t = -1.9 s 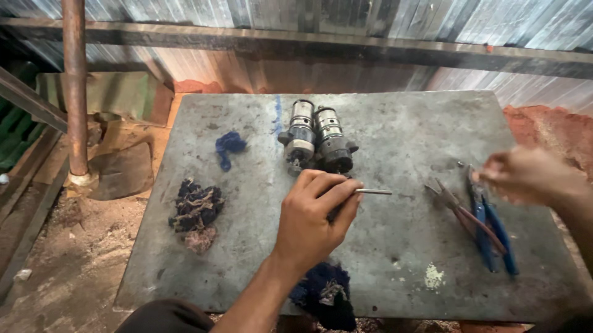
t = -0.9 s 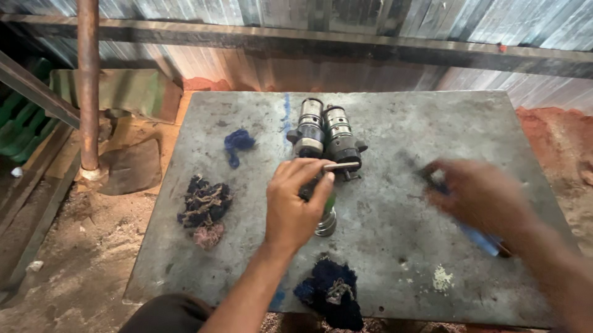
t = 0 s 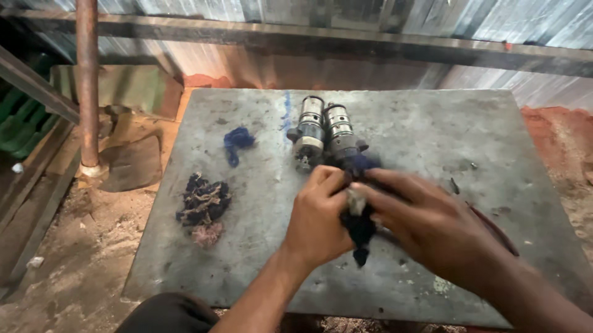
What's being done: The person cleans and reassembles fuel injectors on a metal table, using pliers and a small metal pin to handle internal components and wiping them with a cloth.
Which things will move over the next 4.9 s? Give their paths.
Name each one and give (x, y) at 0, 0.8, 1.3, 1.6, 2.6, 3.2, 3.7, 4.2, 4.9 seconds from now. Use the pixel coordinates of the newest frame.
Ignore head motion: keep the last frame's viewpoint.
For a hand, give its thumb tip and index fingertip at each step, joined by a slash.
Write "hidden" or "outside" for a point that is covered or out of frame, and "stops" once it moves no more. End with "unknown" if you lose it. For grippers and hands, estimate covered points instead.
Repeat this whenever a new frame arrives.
green and steel cylindrical injector with dark round cap: (330, 199) (337, 195) (317, 198) (322, 201) (337, 194) (350, 203) (349, 203) (350, 200) (344, 190)
small L-shaped metal hex key: hidden hidden (330, 159) (347, 171) (365, 173) (379, 186) (374, 182) (377, 184) (376, 179)
blue-handled pliers: (403, 237) (403, 237) (403, 237) (395, 230) (438, 188) (432, 191) (433, 188) (433, 192) (433, 194)
dark navy rag with a pale patch: (359, 211) (374, 196) (355, 281) stops
left hand: (361, 217)/(362, 190) (353, 190)/(351, 174) (323, 169)/(319, 165) (336, 177)/(332, 171) (354, 192)/(348, 175) (368, 205)/(364, 184) (366, 202)/(361, 182) (371, 206)/(363, 175) (370, 208)/(342, 166)
right hand: (376, 223)/(358, 189) (391, 186)/(380, 166) (398, 232)/(393, 216) (419, 249)/(411, 224) (471, 209)/(431, 168) (469, 201)/(430, 170) (466, 201)/(436, 162) (477, 209)/(446, 171) (471, 210)/(440, 178)

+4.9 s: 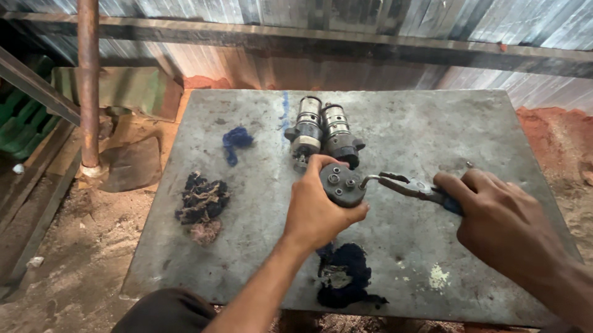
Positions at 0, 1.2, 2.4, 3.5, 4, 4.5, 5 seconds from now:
green and steel cylindrical injector with dark round cap: (341, 188) (328, 197) (339, 197) (340, 194) stops
small L-shaped metal hex key: (373, 178) (364, 180) (374, 179) (376, 174) (380, 179) (379, 180) (387, 189)
blue-handled pliers: (427, 191) (418, 195) (433, 192) (430, 176) (435, 178) (433, 171) (423, 157)
left hand: (366, 205)/(339, 164) (360, 216)/(321, 160) (349, 231)/(348, 178) (346, 226)/(353, 175) (347, 230)/(356, 176) (342, 231)/(359, 177) (335, 232)/(366, 181)
right hand: (467, 209)/(436, 178) (443, 204)/(426, 184) (453, 202)/(438, 180) (438, 183)/(436, 166) (439, 180)/(437, 168) (448, 174)/(431, 160) (446, 167)/(418, 152)

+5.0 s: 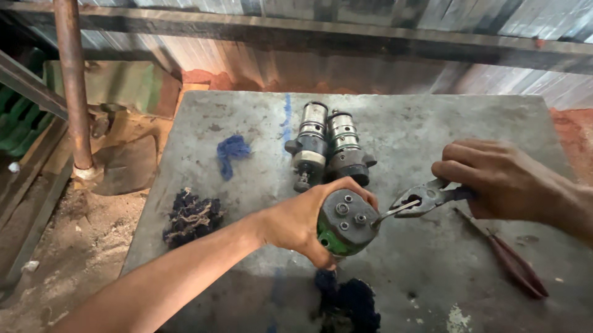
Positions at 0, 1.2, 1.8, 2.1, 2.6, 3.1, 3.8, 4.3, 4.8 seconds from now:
green and steel cylindrical injector with dark round cap: (346, 225) (351, 250) (343, 223) (341, 218) (342, 227) (346, 233) (354, 233) (345, 229) (342, 226)
small L-shaped metal hex key: (396, 211) (390, 242) (366, 205) (358, 195) (349, 194) (355, 203) hidden hidden (366, 204)
blue-handled pliers: (441, 195) (354, 165) (372, 176) (384, 183) (391, 306) stops
left hand: (333, 269)/(371, 208) (322, 282)/(373, 244) (321, 256)/(364, 218) (329, 255)/(362, 209) (357, 260)/(344, 201) (361, 267)/(348, 203) (365, 267)/(355, 205) (356, 269)/(357, 207) (366, 257)/(347, 202)
right hand: (466, 188)/(433, 171) (362, 167)/(366, 159) (390, 167)/(358, 148) (411, 191)/(392, 186) (396, 212)/(386, 182) (379, 224)/(365, 204) (381, 221)/(370, 208) (387, 230)/(366, 231) (367, 231)/(365, 208)

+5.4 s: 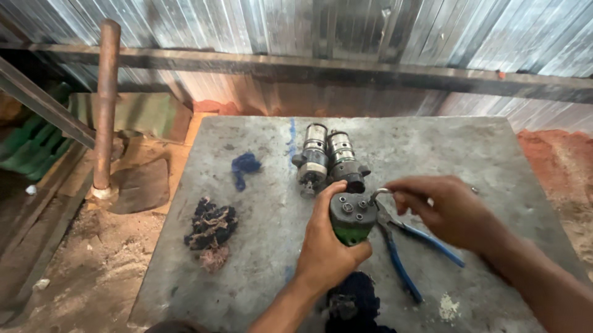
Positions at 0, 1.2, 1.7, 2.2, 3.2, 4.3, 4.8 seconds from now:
green and steel cylindrical injector with dark round cap: (352, 218) (350, 229) (355, 231) (356, 232) (361, 232) (349, 233) (363, 238)
small L-shaped metal hex key: (382, 191) (365, 217) (368, 211) (372, 215) hidden (368, 219) (390, 230)
blue-handled pliers: (400, 236) (400, 236) (400, 236) (400, 236) (400, 236) (430, 210) (417, 200)
left hand: (366, 241)/(347, 187) (370, 228)/(362, 201) (372, 231)/(361, 197) (370, 229)/(357, 199) (375, 232)/(372, 188) (355, 215)/(354, 201) (375, 226)/(373, 212)
right hand: (399, 199)/(380, 182) (380, 228)/(370, 212) (380, 221)/(371, 210) (381, 227)/(377, 212) (383, 226)/(378, 223) (431, 222)/(423, 208) (425, 211)/(399, 193)

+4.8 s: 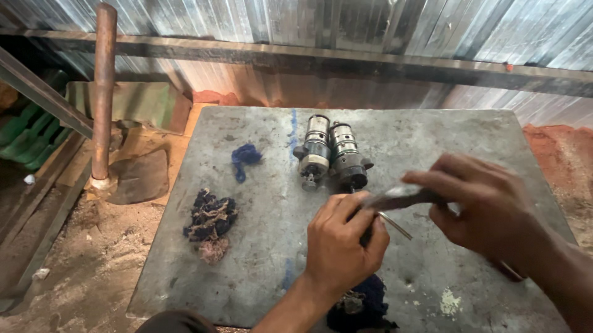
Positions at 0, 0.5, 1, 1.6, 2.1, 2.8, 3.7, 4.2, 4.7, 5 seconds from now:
green and steel cylindrical injector with dark round cap: (367, 233) (363, 233) (357, 221) (357, 230) (358, 222) (353, 212) (365, 217) (360, 207) (360, 218) (380, 276)
small L-shaped metal hex key: (395, 225) (392, 226) (376, 203) (381, 222) (382, 207) (374, 193) (379, 191) (382, 186) (397, 210) (407, 224)
blue-handled pliers: (426, 195) (422, 189) (444, 215) (449, 289) (467, 250) (450, 225) (436, 236) (440, 224) (450, 223) (446, 210)
left hand: (379, 220)/(378, 207) (378, 221)/(379, 205) (365, 200)/(368, 183) (367, 214)/(371, 204) (369, 203)/(369, 194) (361, 195)/(359, 185) (391, 214)/(358, 180) (384, 222)/(346, 188) (377, 240)/(360, 195) (390, 294)/(401, 247)
right hand: (430, 206)/(404, 188) (429, 221)/(404, 173) (466, 227)/(438, 182) (461, 313)/(442, 294) (480, 275)/(471, 234) (489, 240)/(462, 193) (471, 234)/(477, 217) (466, 222)/(466, 201) (479, 211)/(461, 194) (450, 190)/(432, 178)

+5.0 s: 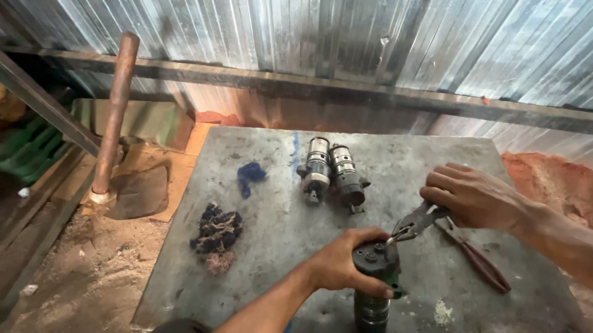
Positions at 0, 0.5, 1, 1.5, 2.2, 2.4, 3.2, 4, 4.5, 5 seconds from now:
green and steel cylindrical injector with dark round cap: (375, 279) (348, 249) (367, 246) (362, 235) (362, 244) (356, 228) (362, 225) (370, 229) (357, 227) (338, 229)
small L-shaped metal hex key: (397, 237) (368, 224) (380, 219) (374, 227) (397, 203) (379, 223) (377, 216) (377, 205) (377, 198) (351, 185)
blue-handled pliers: (431, 214) (419, 214) (400, 250) stops
left hand: (385, 294)/(393, 254) (369, 273)/(362, 228) (389, 258)/(366, 218) (386, 250)/(357, 210) (381, 268)/(365, 218) (383, 239)/(362, 207) (381, 226)/(371, 207) (387, 232)/(376, 205) (377, 218)/(371, 180) (353, 206)/(340, 174)
right hand: (435, 205)/(419, 195) (414, 223)/(404, 201) (395, 239)/(396, 222) (385, 242)/(379, 239) (404, 207)/(397, 197) (391, 224)/(385, 212) (386, 218)/(381, 209) (382, 216)/(379, 209) (406, 235)/(403, 229) (416, 269)/(412, 267)

